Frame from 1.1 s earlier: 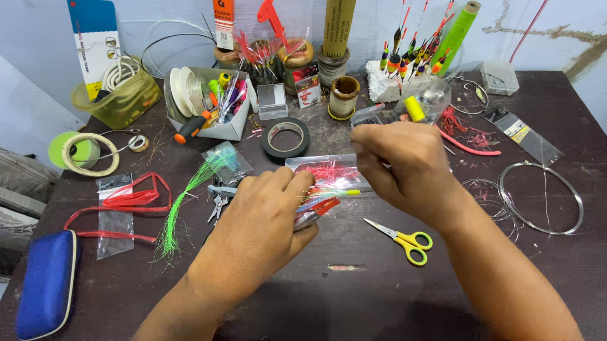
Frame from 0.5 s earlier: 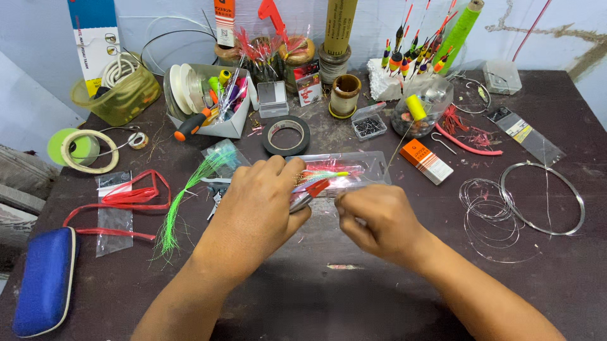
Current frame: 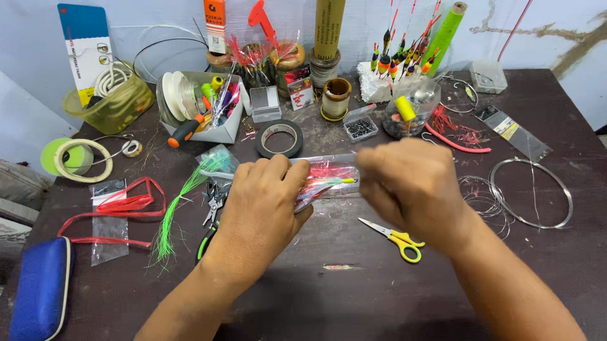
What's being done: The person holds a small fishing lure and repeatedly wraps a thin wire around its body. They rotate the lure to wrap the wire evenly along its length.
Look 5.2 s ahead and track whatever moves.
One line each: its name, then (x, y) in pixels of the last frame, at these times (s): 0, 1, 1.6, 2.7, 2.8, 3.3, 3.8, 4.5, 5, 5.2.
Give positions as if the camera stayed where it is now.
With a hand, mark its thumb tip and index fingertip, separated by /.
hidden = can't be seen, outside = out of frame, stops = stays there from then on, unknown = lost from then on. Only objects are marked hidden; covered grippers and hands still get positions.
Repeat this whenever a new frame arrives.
colorful tinsel fishing lure clamped in pliers: (324, 184) (318, 178) (320, 181) (322, 186) (319, 182) (319, 184) (319, 185) (321, 186) (319, 182) (314, 176)
thin yellow wrapping thread: (336, 195) (347, 203) (340, 160) (338, 164) (340, 168) (348, 191) (339, 167) (337, 177) (336, 184) (336, 186)
right hand: (363, 170)/(363, 172) (357, 223)/(361, 223) (345, 149)/(344, 154) (338, 154)/(337, 160) (338, 182)/(337, 179) (354, 209)/(361, 209) (340, 159)/(336, 162) (359, 195)/(364, 207) (339, 181)/(333, 171) (341, 204)/(347, 214)

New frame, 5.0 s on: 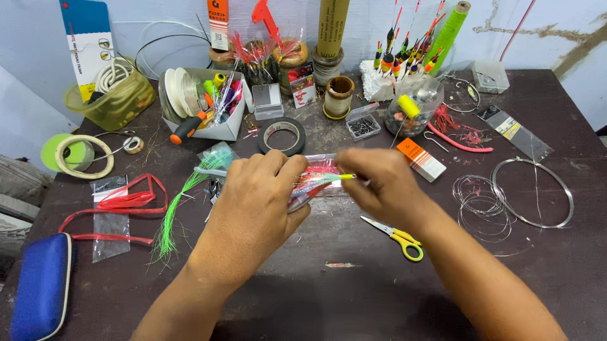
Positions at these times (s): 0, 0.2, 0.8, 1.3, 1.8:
right hand: (342, 179)/(336, 169) (344, 202)/(350, 212) (361, 149)/(359, 154) (339, 187)/(343, 196) (363, 202)/(363, 204)

